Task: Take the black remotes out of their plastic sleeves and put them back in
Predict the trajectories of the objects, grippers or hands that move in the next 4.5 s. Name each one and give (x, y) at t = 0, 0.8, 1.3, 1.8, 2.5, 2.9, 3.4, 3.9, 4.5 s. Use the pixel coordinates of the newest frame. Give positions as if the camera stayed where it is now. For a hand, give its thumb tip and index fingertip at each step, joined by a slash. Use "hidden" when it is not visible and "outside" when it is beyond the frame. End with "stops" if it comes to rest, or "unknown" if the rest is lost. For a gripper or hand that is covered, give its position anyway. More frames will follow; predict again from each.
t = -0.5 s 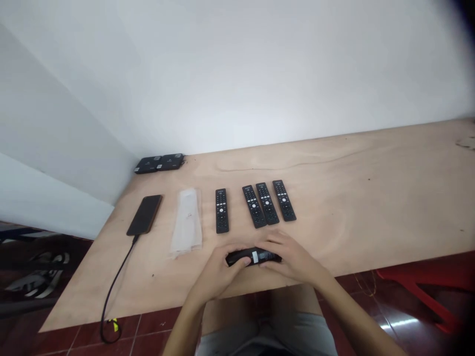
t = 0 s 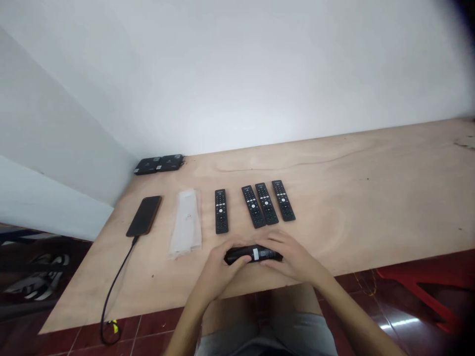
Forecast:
black remote control: (253, 254) (254, 252) (255, 252) (252, 258) (255, 254) (258, 252) (264, 252) (247, 231) (237, 211)
left hand: (248, 256)/(249, 246) (226, 259)/(226, 245) (223, 263)/(222, 247) (242, 267)/(248, 250) (244, 262)/(247, 246) (238, 252)/(242, 240) (232, 240)/(234, 227) stops
right hand: (262, 263)/(254, 244) (262, 260)/(255, 242) (262, 260)/(255, 241) (261, 265)/(252, 247) (263, 258)/(256, 246) (271, 255)/(262, 244) (277, 276)/(268, 249) (257, 258)/(248, 243) (244, 232)/(236, 220)

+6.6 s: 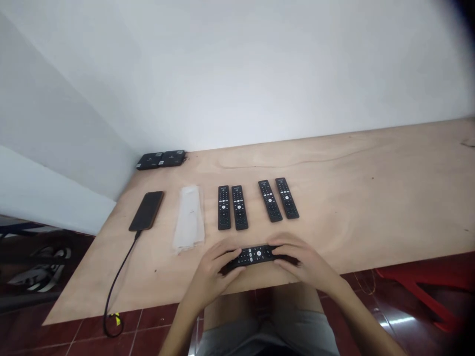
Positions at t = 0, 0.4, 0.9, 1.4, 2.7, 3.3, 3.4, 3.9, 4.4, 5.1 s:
black remote control: (257, 255) (252, 248) (253, 249) (251, 247) (255, 244) (256, 244) (257, 245) (253, 249) (255, 249) (273, 251)
left hand: (242, 265)/(244, 252) (235, 250)/(242, 241) (247, 249)/(245, 243) (244, 250)/(242, 241) (225, 252)/(224, 236) (226, 253)/(226, 236) (229, 254)/(229, 236) (242, 259)/(245, 245) (246, 259)/(251, 246) (243, 255)/(249, 239)
right hand: (276, 260)/(270, 255) (272, 242)/(260, 236) (264, 253)/(255, 237) (263, 255)/(255, 239) (266, 250)/(259, 234) (266, 251)/(259, 234) (266, 252)/(259, 234) (263, 256)/(255, 239) (265, 257)/(255, 239) (283, 250)/(275, 244)

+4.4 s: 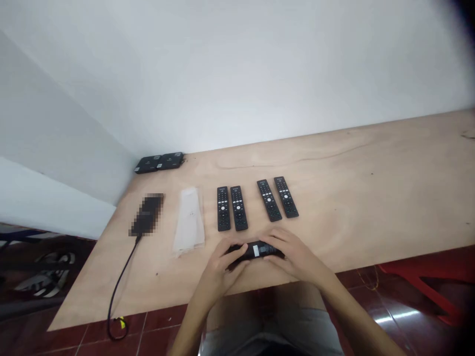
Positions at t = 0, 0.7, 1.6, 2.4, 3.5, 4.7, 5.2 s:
black remote control: (255, 250) (274, 251) (269, 230) (256, 206) stops
black remote control: (269, 200) (269, 200) (269, 200) (269, 200) (295, 229) (250, 254) (252, 250)
left hand: (247, 260)/(251, 247) (244, 256)/(249, 240) (242, 254)/(248, 244) (242, 255)/(249, 247) (236, 255)/(244, 248) (238, 265)/(230, 264) (233, 254)/(237, 249)
right hand: (265, 257)/(255, 240) (283, 249)/(275, 243) (277, 254)/(274, 236) (259, 229)/(258, 213) (306, 249)/(305, 244) (277, 253)/(277, 254) (276, 248)/(272, 246)

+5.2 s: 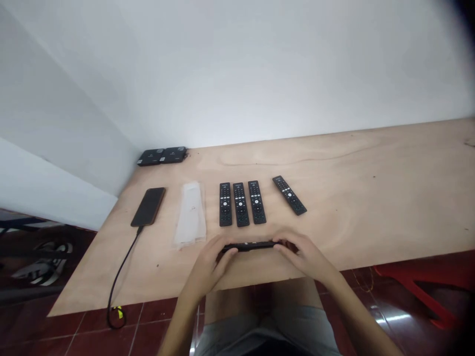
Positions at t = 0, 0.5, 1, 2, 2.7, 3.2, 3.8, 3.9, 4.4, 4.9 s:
black remote control: (252, 246) (255, 248) (255, 251) (259, 247) (261, 247) (257, 250) (257, 250) (257, 250) (278, 253) (289, 224)
left hand: (234, 249)/(237, 244) (246, 245)/(246, 244) (248, 251)/(248, 242) (228, 254)/(230, 233) (224, 255)/(225, 237) (240, 259)/(243, 245) (246, 258)/(252, 247) (246, 257)/(253, 246) (247, 255)/(252, 245) (246, 254)/(251, 249)
right hand: (276, 245)/(272, 243) (264, 255)/(260, 236) (264, 260)/(259, 240) (264, 258)/(261, 239) (265, 259)/(261, 242) (264, 260)/(258, 245) (265, 259)/(260, 250) (265, 259)/(260, 248) (287, 250)/(277, 247) (301, 228)/(289, 220)

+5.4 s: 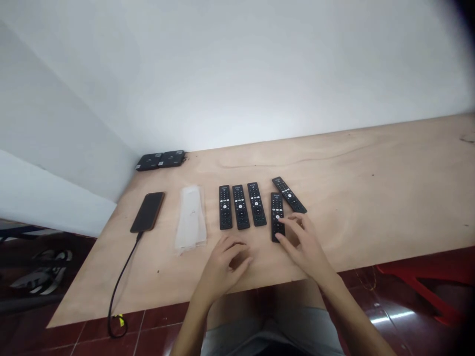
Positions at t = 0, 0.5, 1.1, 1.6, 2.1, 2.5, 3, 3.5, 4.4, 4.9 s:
black remote control: (278, 218) (273, 205) (271, 201) stops
black remote control: (289, 196) (289, 196) (289, 196) (305, 213) (297, 249) (258, 254) (254, 254) (254, 256) (252, 252) (253, 250)
left hand: (248, 257)/(251, 253) (248, 257)/(251, 254) (248, 257)/(251, 256) (249, 258)/(252, 257) (252, 262)/(252, 253) (246, 264)/(249, 257) (242, 264)/(245, 256) (241, 247)/(243, 248) (246, 241)/(247, 242) (250, 254)/(248, 243)
right hand: (280, 234)/(277, 220) (278, 226)/(272, 218) (275, 221)/(269, 212) (311, 225)/(310, 224) (309, 257)/(302, 253) (274, 259)/(269, 260) (272, 258)/(265, 256) (263, 263)/(255, 244) (254, 261)/(251, 242) (255, 258)/(254, 241)

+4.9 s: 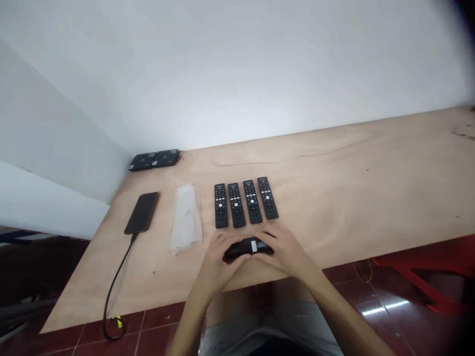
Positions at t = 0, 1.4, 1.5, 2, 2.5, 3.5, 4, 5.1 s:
black remote control: (249, 248) (250, 245) (250, 245) (249, 250) (254, 252) (295, 208) (291, 204) (284, 197)
left hand: (247, 252)/(245, 241) (233, 258)/(237, 241) (236, 257)/(241, 241) (243, 259)/(247, 248) (245, 256)/(249, 245) (242, 251)/(245, 245) (242, 252)/(246, 252) (198, 242)/(201, 237)
right hand: (253, 255)/(251, 239) (255, 252)/(252, 235) (254, 251)/(252, 235) (253, 256)/(251, 242) (256, 254)/(253, 247) (301, 205)/(297, 204) (299, 220)/(294, 218) (294, 213)/(290, 210)

